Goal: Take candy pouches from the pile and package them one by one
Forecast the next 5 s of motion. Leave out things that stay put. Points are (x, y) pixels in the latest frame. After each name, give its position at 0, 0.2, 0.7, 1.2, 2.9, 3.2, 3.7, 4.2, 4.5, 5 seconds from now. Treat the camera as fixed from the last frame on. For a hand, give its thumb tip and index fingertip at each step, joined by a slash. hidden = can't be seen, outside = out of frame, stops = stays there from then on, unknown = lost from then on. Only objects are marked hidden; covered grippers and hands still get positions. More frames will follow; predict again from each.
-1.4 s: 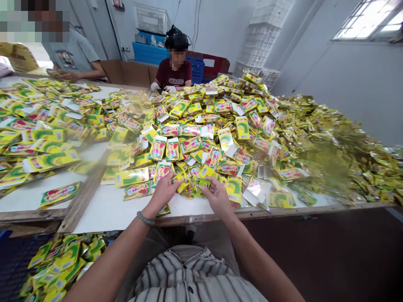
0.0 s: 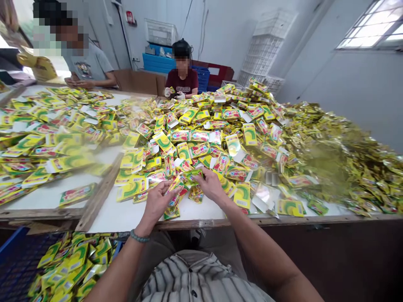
yellow candy box: (175, 188) (177, 202) (180, 204) (178, 211) hidden hidden hidden hidden hidden hidden
yellow candy box: (175, 177) (175, 177) (175, 177) (175, 177) (175, 177) (176, 201) (172, 197) (167, 199) (171, 195) (177, 207)
small stack of yellow-green candy pouches: (193, 177) (196, 181) (196, 183) (187, 189) hidden hidden hidden hidden hidden hidden
small stack of yellow candy pouches: hidden hidden hidden hidden (196, 191) (193, 202) (186, 206) (184, 205) (199, 193) (199, 185)
left hand: (180, 189)/(177, 185) (180, 193)/(177, 191) (180, 195)/(177, 192) (183, 199)/(181, 194) unknown
right hand: (194, 175)/(193, 175) (197, 181)/(195, 181) (197, 182)/(197, 184) (188, 186)/(192, 187) (201, 180)/(200, 179) (194, 206)/(192, 202) (194, 203)/(186, 198) (198, 201)/(189, 193) (197, 193)/(196, 186) (195, 186)/(198, 179)

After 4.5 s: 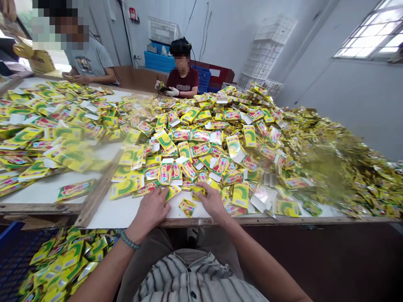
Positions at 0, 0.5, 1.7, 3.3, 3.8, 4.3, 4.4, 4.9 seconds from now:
yellow candy box: (171, 193) (177, 204) (193, 217) hidden (200, 203) (188, 205) (185, 204) (166, 208)
small stack of yellow candy pouches: (198, 191) (199, 183) (220, 203) hidden hidden hidden hidden hidden
handful of yellow-green candy pouches: hidden hidden hidden hidden hidden (301, 148) (268, 147) (199, 176)
left hand: (165, 201)/(168, 188) (175, 196)/(177, 189) (188, 214)/(189, 199) unknown
right hand: (196, 192)/(195, 185) (195, 185)/(198, 178) (215, 211)/(227, 212) unknown

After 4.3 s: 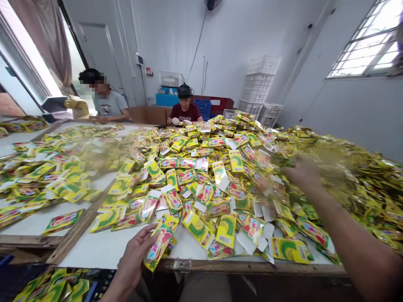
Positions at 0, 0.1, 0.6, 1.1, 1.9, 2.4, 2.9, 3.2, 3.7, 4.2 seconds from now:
yellow candy box: (160, 242) (156, 239) (134, 245) (130, 247) (139, 221) (129, 229) (129, 229) (142, 227) (141, 232) (132, 243)
handful of yellow-green candy pouches: (285, 174) (248, 173) (181, 206) (168, 222) (156, 233) (149, 237) (152, 255) (161, 247) (164, 234) (158, 219)
left hand: (163, 233)/(157, 223) (160, 232)/(155, 222) (134, 238)/(137, 228) (133, 235)/(138, 227) (140, 221)/(141, 214) (147, 232)/(146, 239) (149, 246)/(151, 252) (143, 231)/(143, 220) (147, 230)/(147, 223) (142, 230)/(150, 220)
right hand: (270, 168)/(277, 163) (247, 174)/(252, 166) (179, 214)/(180, 196) (170, 213)/(170, 207) (156, 223)/(163, 222) (154, 235)/(155, 232) (150, 250)/(155, 251) (159, 249)/(162, 250) (160, 233)/(167, 229) (158, 218)/(159, 216)

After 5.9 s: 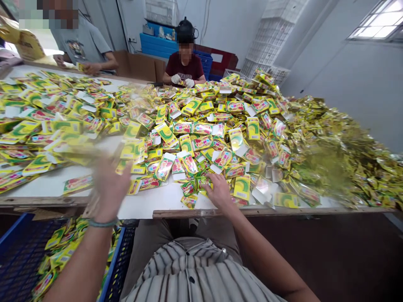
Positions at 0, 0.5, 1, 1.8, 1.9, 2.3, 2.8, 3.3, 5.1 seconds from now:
yellow candy box: (132, 187) (132, 187) (132, 187) (132, 187) (132, 187) (126, 187) (166, 197) (171, 198) hidden
small stack of green candy pouches: (197, 181) (188, 183) (197, 191) (185, 196) (185, 198) (189, 193) (186, 175) (178, 179) hidden
left hand: (143, 167)/(138, 162) (187, 188)/(186, 187) (190, 200)/(184, 198) (185, 194)/(180, 194) (184, 195)/(179, 196) (124, 195)/(132, 178) (164, 191)/(165, 185) (173, 190)/(176, 185) unknown
right hand: (205, 182)/(205, 178) (191, 190)/(187, 181) (201, 190)/(198, 186) (183, 199)/(186, 185) (180, 199)/(179, 191) (185, 194)/(186, 191) (184, 178)/(184, 172) (177, 182)/(175, 178) (216, 173)/(213, 172)

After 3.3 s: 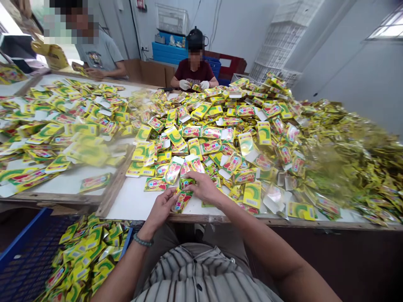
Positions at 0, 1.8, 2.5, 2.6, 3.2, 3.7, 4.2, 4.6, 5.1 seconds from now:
small stack of yellow-green candy pouches: hidden (212, 178) (213, 174) (211, 178) (190, 193) (187, 195) (192, 193) (193, 192) (200, 186)
right hand: (186, 186)/(183, 181) (225, 177)/(222, 177) (228, 170)/(223, 169) (226, 171)/(221, 172) (189, 195)/(191, 196) (205, 191)/(202, 181) (194, 192)/(196, 191) (191, 195)/(191, 192) (199, 187)/(200, 185)

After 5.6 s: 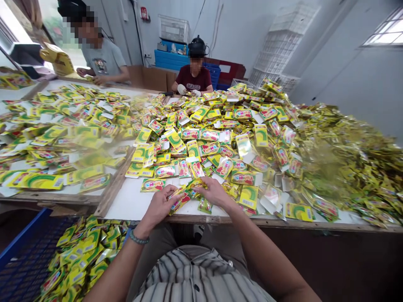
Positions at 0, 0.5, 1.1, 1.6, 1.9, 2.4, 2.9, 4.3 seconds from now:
yellow candy box: (197, 170) (197, 170) (197, 170) (193, 169) (178, 193) (183, 198) (191, 209) (185, 210)
yellow-green candy pouch: hidden hidden hidden (198, 195) (199, 190) (200, 184) (199, 194) (198, 191)
left hand: (183, 195)/(180, 194) (189, 198)/(187, 192) (181, 199)/(182, 193) (166, 174)/(162, 172) (178, 186)/(172, 182) (186, 192)/(185, 189) (199, 198)/(197, 190) (193, 199)/(190, 191)
right hand: (193, 187)/(194, 188) (191, 188)/(190, 190) (183, 193)/(184, 196) (188, 177)/(196, 162) (193, 194)/(197, 181) (198, 184)/(201, 182) (198, 191)/(205, 200) (205, 188)/(203, 183)

